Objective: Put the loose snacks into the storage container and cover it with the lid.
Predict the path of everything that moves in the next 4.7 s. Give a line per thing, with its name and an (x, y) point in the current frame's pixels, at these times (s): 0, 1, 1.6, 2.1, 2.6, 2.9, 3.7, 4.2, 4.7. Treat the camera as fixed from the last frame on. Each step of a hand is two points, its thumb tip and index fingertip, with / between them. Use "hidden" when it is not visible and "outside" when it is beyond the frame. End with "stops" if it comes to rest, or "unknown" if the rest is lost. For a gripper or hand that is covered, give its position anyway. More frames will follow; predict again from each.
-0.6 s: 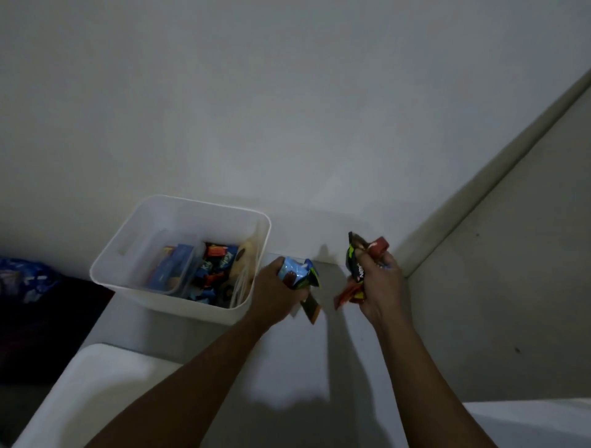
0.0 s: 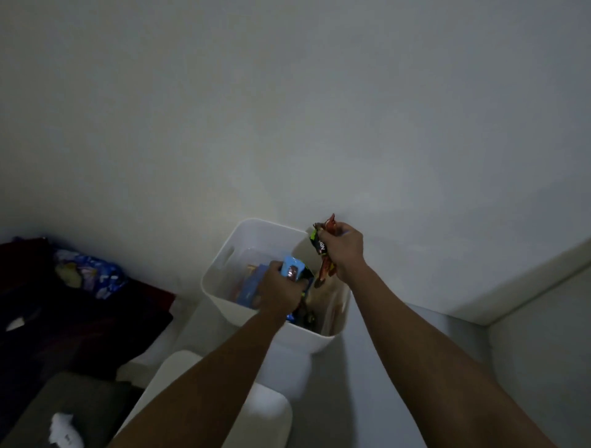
bunch of snack packets with light blue wrapper: (295, 272) (192, 311) (192, 311) (192, 311) hidden hidden hidden hidden hidden
bunch of red and black snack packets: (324, 245) (291, 282) (291, 282) (291, 282) hidden hidden hidden hidden hidden
white plastic lid: (217, 416) (217, 416) (193, 427) (215, 345) (258, 280) (273, 268) (275, 266) stops
left hand: (309, 281)/(290, 269) (222, 357)/(214, 322) (179, 414)/(167, 353) (195, 341)/(172, 289) (237, 269)/(223, 236) (251, 258)/(238, 232) (252, 259)/(243, 240) (254, 287)/(244, 258) (255, 270)/(242, 241)
right hand: (317, 232)/(319, 228) (279, 370)/(285, 370) (232, 440)/(286, 414) (265, 373)/(315, 355) (308, 288)/(348, 277) (321, 273)/(348, 267) (324, 266)/(351, 261) (306, 286)/(322, 287) (316, 273)/(349, 265)

